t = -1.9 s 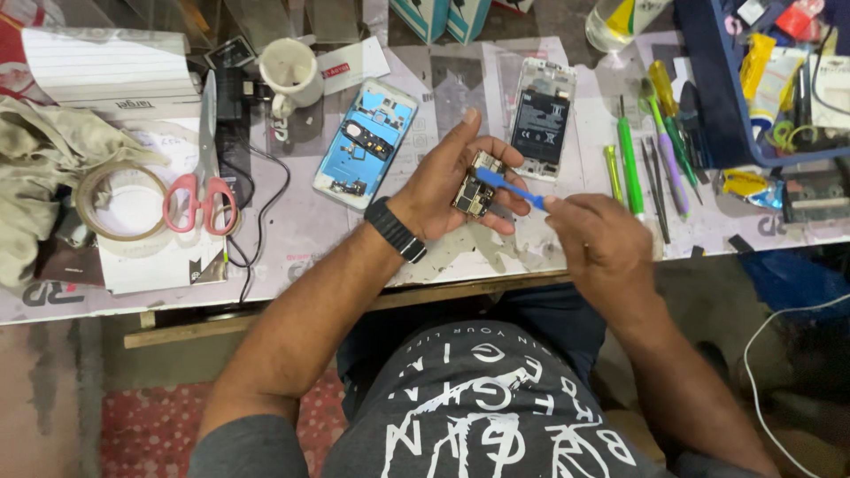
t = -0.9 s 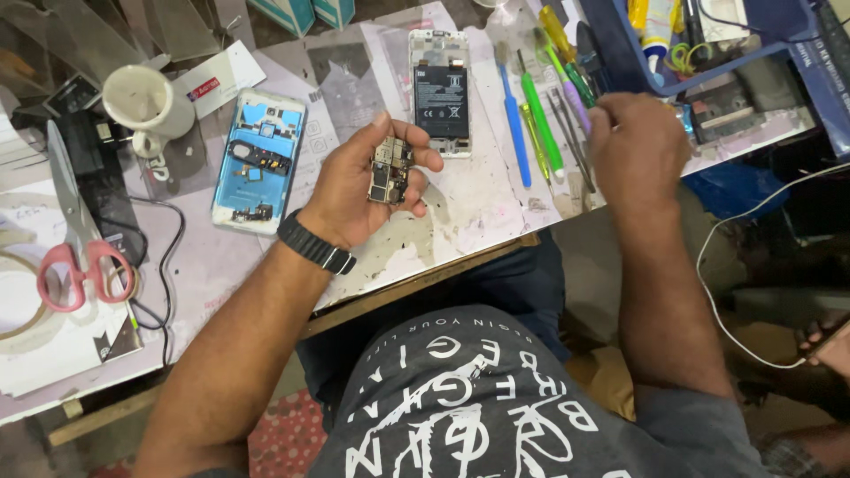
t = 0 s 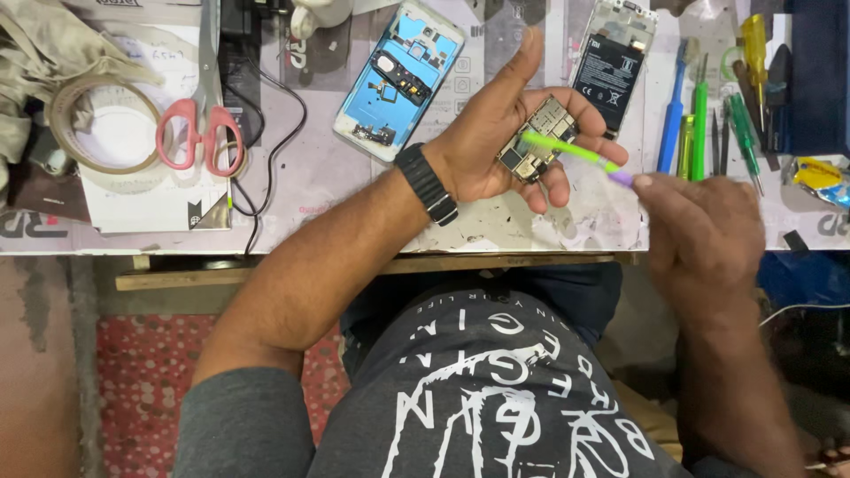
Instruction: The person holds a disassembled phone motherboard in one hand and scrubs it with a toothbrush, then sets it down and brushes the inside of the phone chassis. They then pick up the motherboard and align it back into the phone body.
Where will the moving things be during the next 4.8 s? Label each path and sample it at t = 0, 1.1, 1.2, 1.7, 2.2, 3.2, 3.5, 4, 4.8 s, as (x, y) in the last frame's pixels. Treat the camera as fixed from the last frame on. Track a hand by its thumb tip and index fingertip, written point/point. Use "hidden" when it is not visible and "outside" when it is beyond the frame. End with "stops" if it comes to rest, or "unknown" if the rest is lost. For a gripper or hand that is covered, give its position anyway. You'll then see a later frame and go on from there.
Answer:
green and purple toothbrush: (624, 178) (610, 168) (615, 163) (637, 146) (628, 156) (630, 167) (650, 173) (648, 151) (658, 146)
left hand: (525, 24)/(595, 130) (521, 22)/(575, 133) (521, 24)/(577, 131) (525, 26)/(580, 137) stops
right hand: (647, 198)/(643, 188) (629, 176)/(623, 177) (633, 177)/(625, 177) (646, 163)/(639, 160) (652, 161)/(652, 164) (639, 180)/(645, 183) (660, 179)/(661, 190) (660, 145)/(655, 156) (666, 147)/(662, 155)

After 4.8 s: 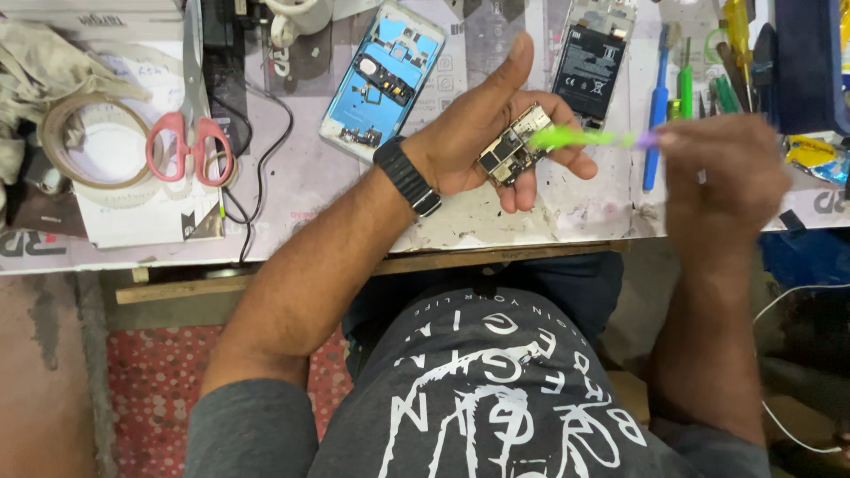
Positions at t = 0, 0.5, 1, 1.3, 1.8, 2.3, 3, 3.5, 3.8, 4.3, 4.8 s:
green and purple toothbrush: (647, 139) (627, 150) (641, 154) (637, 153) (637, 156) (638, 153) (654, 143) (644, 139) (648, 138) (639, 139) (637, 140)
right hand: (657, 139)/(653, 148) (648, 147)/(654, 156) (666, 144)/(674, 159) (660, 150)/(667, 162) (662, 146)/(666, 163) (663, 141)/(669, 155) (672, 137)/(676, 148) (669, 132)/(670, 143) (668, 131)/(671, 144) (663, 130)/(666, 142) (661, 129)/(663, 142)

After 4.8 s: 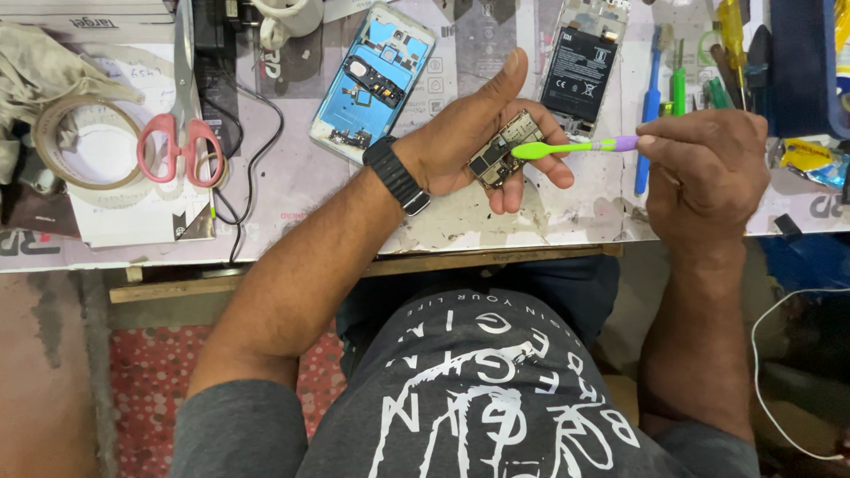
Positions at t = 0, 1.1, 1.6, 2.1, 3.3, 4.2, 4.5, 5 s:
green and purple toothbrush: (626, 143) (627, 144) (631, 140) (638, 135) (666, 125) (609, 186) (601, 152) (603, 148)
left hand: (511, 40)/(564, 149) (506, 39)/(562, 144) (504, 43)/(559, 149) (501, 42)/(561, 145) (500, 46)/(557, 149) (473, 24)/(562, 121) (479, 37)/(560, 130) (491, 38)/(556, 125)
right hand: (650, 132)/(651, 145) (644, 135)/(649, 147) (646, 133)/(655, 148) (649, 128)/(665, 146) (681, 125)/(684, 137) (617, 191)/(632, 189) (609, 167)/(611, 167) (624, 167)/(620, 157)

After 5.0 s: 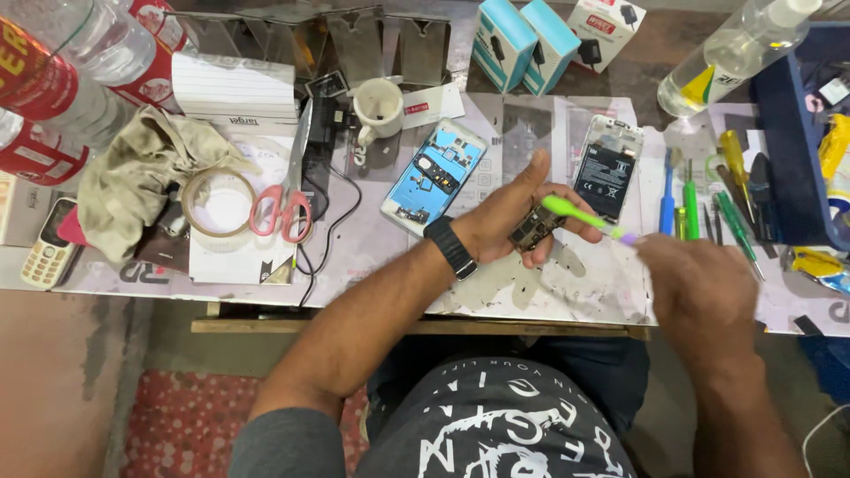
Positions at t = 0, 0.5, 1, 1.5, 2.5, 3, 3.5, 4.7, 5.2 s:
green and purple toothbrush: (628, 239) (619, 245) (620, 246) (632, 243) (616, 252) (627, 242) (608, 254) (620, 257) (629, 248)
left hand: (535, 149)/(586, 217) (538, 153)/(586, 224) (536, 153)/(588, 224) (533, 151)/(589, 223) (525, 139)/(589, 220) (531, 140)/(593, 224) (531, 141)/(595, 218) (538, 145)/(607, 224) (546, 148)/(608, 227)
right hand: (647, 256)/(643, 248) (652, 259)/(644, 255) (644, 258)/(643, 257) (652, 254)/(653, 255) (626, 267)/(627, 270) (638, 255)/(636, 262) (624, 266)/(619, 263) (634, 262)/(637, 264) (629, 256)/(638, 261)

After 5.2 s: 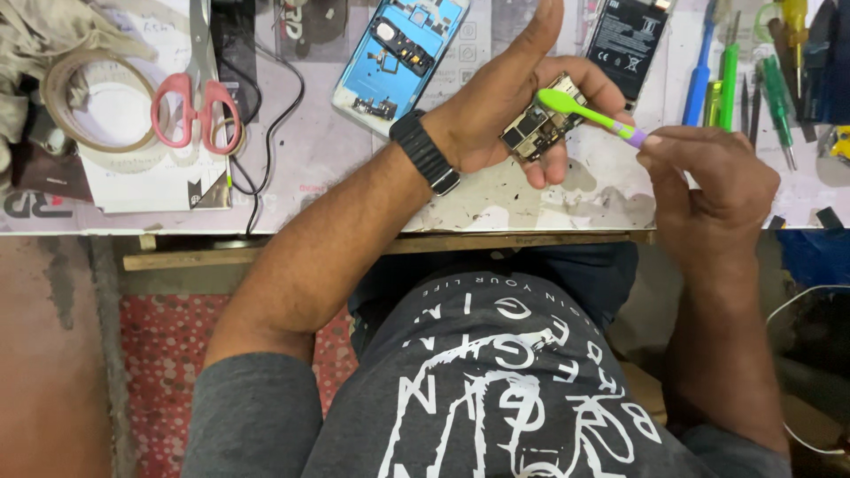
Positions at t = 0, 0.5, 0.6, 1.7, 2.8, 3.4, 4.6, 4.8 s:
phone motherboard: (543, 119) (544, 118) (542, 114) (526, 123) stops
green and purple toothbrush: (639, 138) (618, 148) (615, 149) (647, 143) (631, 147) (631, 106) (638, 142) (645, 134)
left hand: outside/(615, 111) outside/(609, 106) outside/(609, 105) outside/(609, 96) outside/(607, 95) outside/(619, 65) outside/(617, 90) outside/(621, 87)
right hand: (637, 148)/(650, 154) (626, 165)/(640, 160) (621, 164)/(637, 160) (648, 157)/(664, 158) (652, 154)/(658, 156) (625, 122)/(652, 103) (651, 144)/(664, 141) (657, 141)/(664, 139)

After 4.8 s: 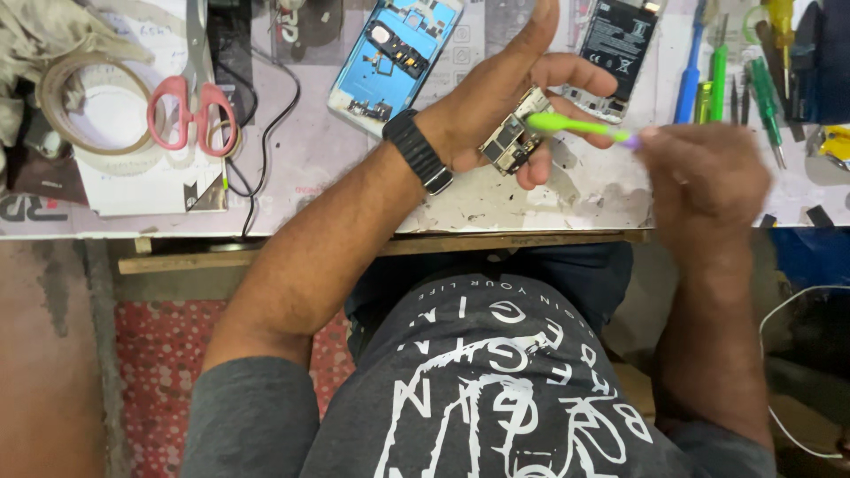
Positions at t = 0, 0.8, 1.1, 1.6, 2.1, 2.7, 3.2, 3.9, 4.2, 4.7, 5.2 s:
left hand: outside/(609, 92) outside/(608, 91) outside/(611, 93) (562, 6)/(599, 96) (558, 3)/(599, 99) (571, 13)/(594, 104) (557, 4)/(602, 104) (555, 6)/(598, 104) (555, 8)/(596, 102) (558, 3)/(602, 102) (562, 10)/(600, 105)
right hand: (646, 145)/(652, 143) (642, 150)/(648, 148) (643, 148)/(651, 145) (630, 150)/(643, 145) (626, 153)/(640, 147) (629, 150)/(644, 144) stops

